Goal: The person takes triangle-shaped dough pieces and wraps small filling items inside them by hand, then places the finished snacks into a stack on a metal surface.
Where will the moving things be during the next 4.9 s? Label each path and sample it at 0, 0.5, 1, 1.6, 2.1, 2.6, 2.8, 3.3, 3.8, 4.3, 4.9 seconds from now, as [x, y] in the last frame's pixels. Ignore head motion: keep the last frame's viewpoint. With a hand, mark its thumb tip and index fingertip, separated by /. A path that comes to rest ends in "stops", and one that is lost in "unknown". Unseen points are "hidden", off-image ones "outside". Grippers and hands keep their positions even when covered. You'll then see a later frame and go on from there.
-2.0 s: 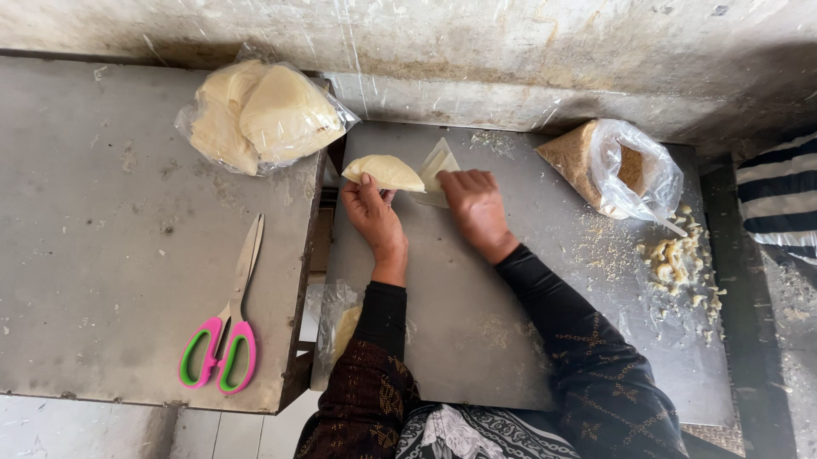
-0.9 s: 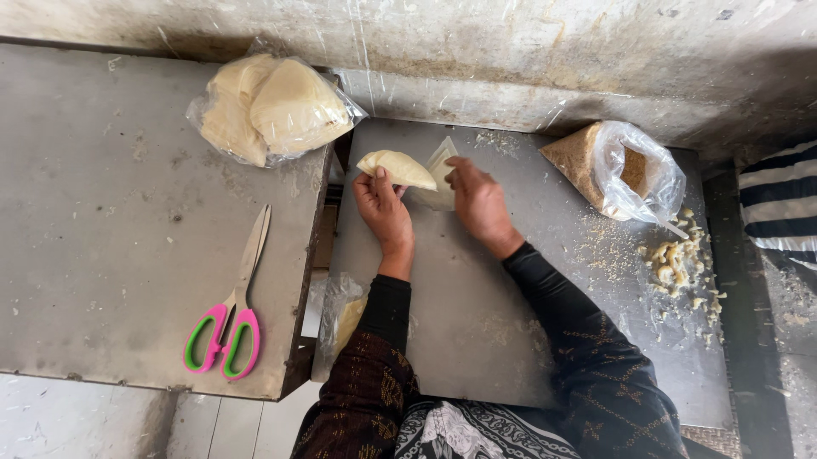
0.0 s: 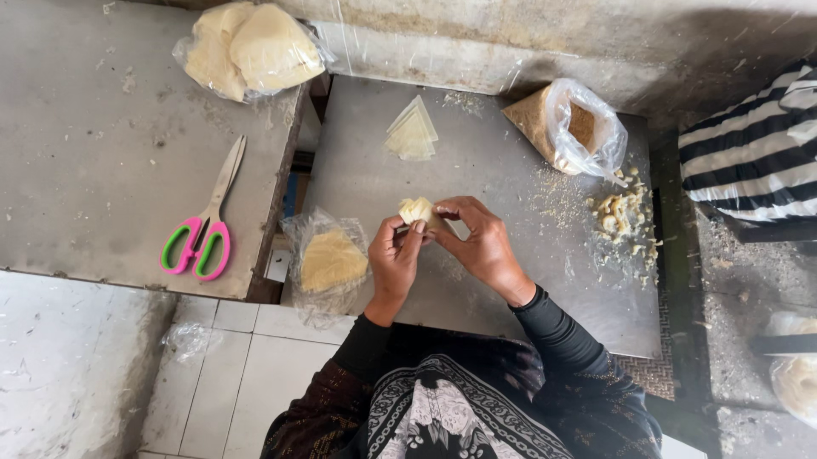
stack of triangular dough wrappers: [417, 212] [415, 237] [414, 233] [406, 234] [406, 234] [402, 231] [401, 230] [402, 230] [407, 229] [400, 233] [410, 239]
thin triangular dough wrapper: hidden hidden [450, 208] [463, 228] [475, 251] [454, 98] [412, 130] [411, 126] [414, 144] stops
left hand: [421, 225]/[418, 220] [417, 245]/[412, 238] [396, 236]/[396, 233] [390, 233]/[391, 230] [386, 231]/[388, 232] [384, 231]/[387, 229] [383, 228]/[386, 226] [387, 228]/[389, 225] [392, 227]/[394, 225] [406, 235]/[401, 232] [418, 242]/[408, 239]
right hand: [430, 233]/[437, 206] [436, 242]/[436, 231] [472, 207]/[473, 193] [455, 249]/[448, 235] [470, 239]/[463, 234] [456, 107]/[457, 105] [421, 127]/[421, 123] [406, 149]/[402, 140] [415, 199]/[411, 183] [419, 238]/[415, 225] [427, 248]/[426, 242]

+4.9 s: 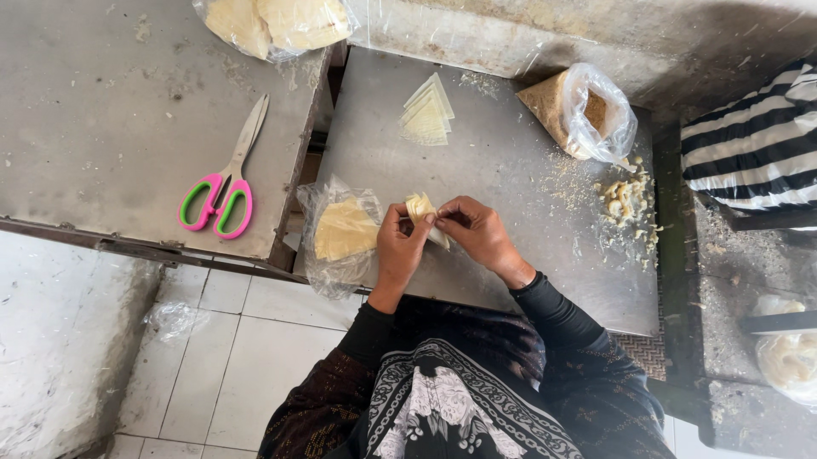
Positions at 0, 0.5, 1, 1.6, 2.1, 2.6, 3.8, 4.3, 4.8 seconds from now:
thin triangular dough wrapper: hidden [441, 208] [467, 179] [426, 114] [426, 116] [425, 123] [425, 123] hidden hidden
thin triangular dough wrapper: hidden hidden hidden hidden hidden hidden [468, 155] [424, 125] [425, 128]
left hand: [431, 216]/[421, 213] [415, 219]/[409, 216] [404, 215]/[401, 211] stops
right hand: [440, 223]/[439, 217] [460, 203]/[459, 197] [493, 166]/[488, 160] [447, 113]/[444, 108] [423, 141]/[416, 129] [422, 138]/[416, 127] [477, 153]/[474, 149] [436, 148]/[428, 137] [427, 159]/[419, 146]

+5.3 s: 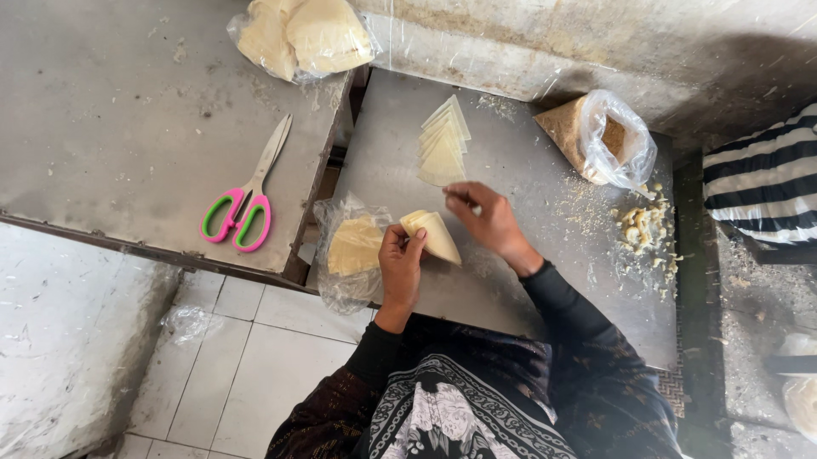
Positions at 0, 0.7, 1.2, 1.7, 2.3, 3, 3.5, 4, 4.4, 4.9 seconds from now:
thin triangular dough wrapper: hidden hidden hidden [453, 238] [487, 188] [441, 160] [441, 162] [442, 174] stops
right hand: [448, 206]/[446, 190] [447, 250]/[446, 231] [449, 251]/[449, 245] [460, 237]/[458, 233] [505, 182]/[497, 180] [442, 187]/[435, 171] [439, 191]/[431, 176] [444, 217]/[442, 199] [448, 241]/[445, 224] [452, 240]/[448, 228]

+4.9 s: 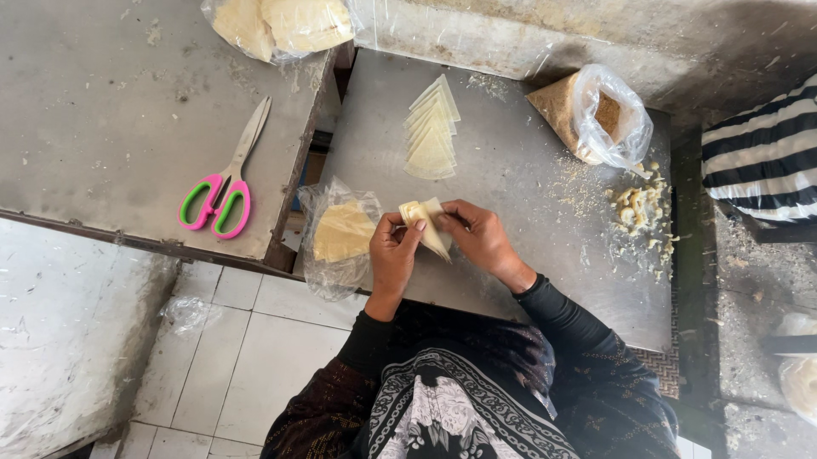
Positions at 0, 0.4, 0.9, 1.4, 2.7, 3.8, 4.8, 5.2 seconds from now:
thin triangular dough wrapper: [435, 214] [471, 156] [444, 154] [428, 148] [431, 164] [431, 164] [431, 164] hidden
thin triangular dough wrapper: hidden hidden hidden hidden hidden hidden [482, 141] [431, 158]
left hand: [420, 222]/[415, 221] [408, 219]/[404, 217] [409, 216]/[406, 215] [409, 217]/[406, 216] [410, 217]/[411, 216] [434, 232]/[430, 222] [410, 222]/[406, 218] [413, 222]/[408, 218]
right hand: [440, 222]/[436, 210] [479, 149]/[476, 144] [462, 137]/[458, 131] [433, 169]/[425, 154] [426, 239]/[427, 206] [443, 238]/[442, 233] [489, 134]/[486, 131] [433, 172]/[427, 163]

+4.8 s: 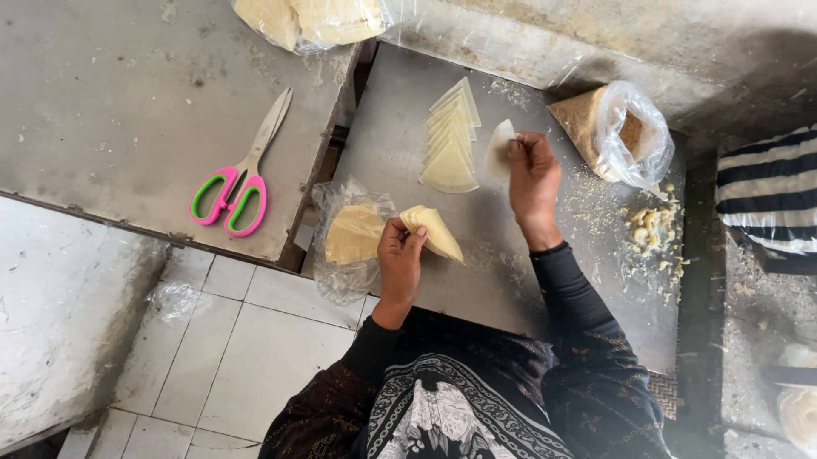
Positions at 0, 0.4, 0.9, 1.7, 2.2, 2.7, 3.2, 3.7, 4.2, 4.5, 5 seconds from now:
thin triangular dough wrapper: [499, 150] [446, 164] [444, 163] [441, 176] [441, 176] [441, 176] [441, 176] [441, 176] [441, 176] hidden hidden
thin triangular dough wrapper: hidden hidden hidden hidden hidden hidden hidden [454, 229] [498, 158] [442, 180] [443, 179]
left hand: [422, 228]/[418, 224] [425, 228]/[420, 224] [425, 226]/[421, 221] [428, 227]/[425, 222] [432, 230]/[431, 226] [437, 236]/[433, 229] [439, 238]/[433, 231] [434, 233]/[422, 226] [422, 229]/[411, 223] stops
right hand: [510, 145]/[507, 141] [449, 179]/[444, 169] [442, 189]/[434, 176] [451, 201]/[448, 187] [447, 246]/[448, 223] [446, 245]/[450, 230] [452, 236]/[447, 227] [468, 219]/[462, 214] [496, 170]/[495, 165] [443, 205]/[437, 190] [439, 210]/[434, 193]

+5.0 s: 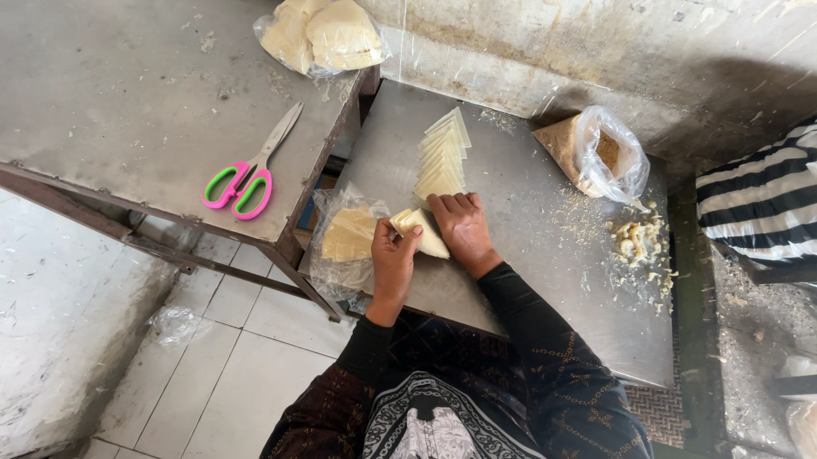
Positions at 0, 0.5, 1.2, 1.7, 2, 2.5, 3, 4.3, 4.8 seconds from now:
stack of triangular dough wrappers: [421, 231] [424, 229] [429, 235] [435, 239] [430, 237] [424, 235] [423, 235] [425, 235] [468, 194]
thin triangular dough wrapper: hidden hidden hidden hidden [442, 233] [502, 187] [439, 196] [438, 198] hidden
left hand: [418, 228]/[408, 224] [417, 225]/[416, 222] [422, 230]/[428, 222] [426, 232]/[431, 229] [418, 227]/[424, 228] [407, 225]/[412, 224] [405, 225]/[410, 225] [410, 225]/[414, 225] [460, 186]/[461, 186]
right hand: [437, 214]/[432, 198] [439, 242]/[436, 216] [431, 239]/[437, 223] [447, 224]/[445, 224] [443, 229]/[439, 222] [510, 176]/[507, 174] [439, 216]/[439, 209] [450, 207]/[446, 191] [485, 210]/[493, 188]

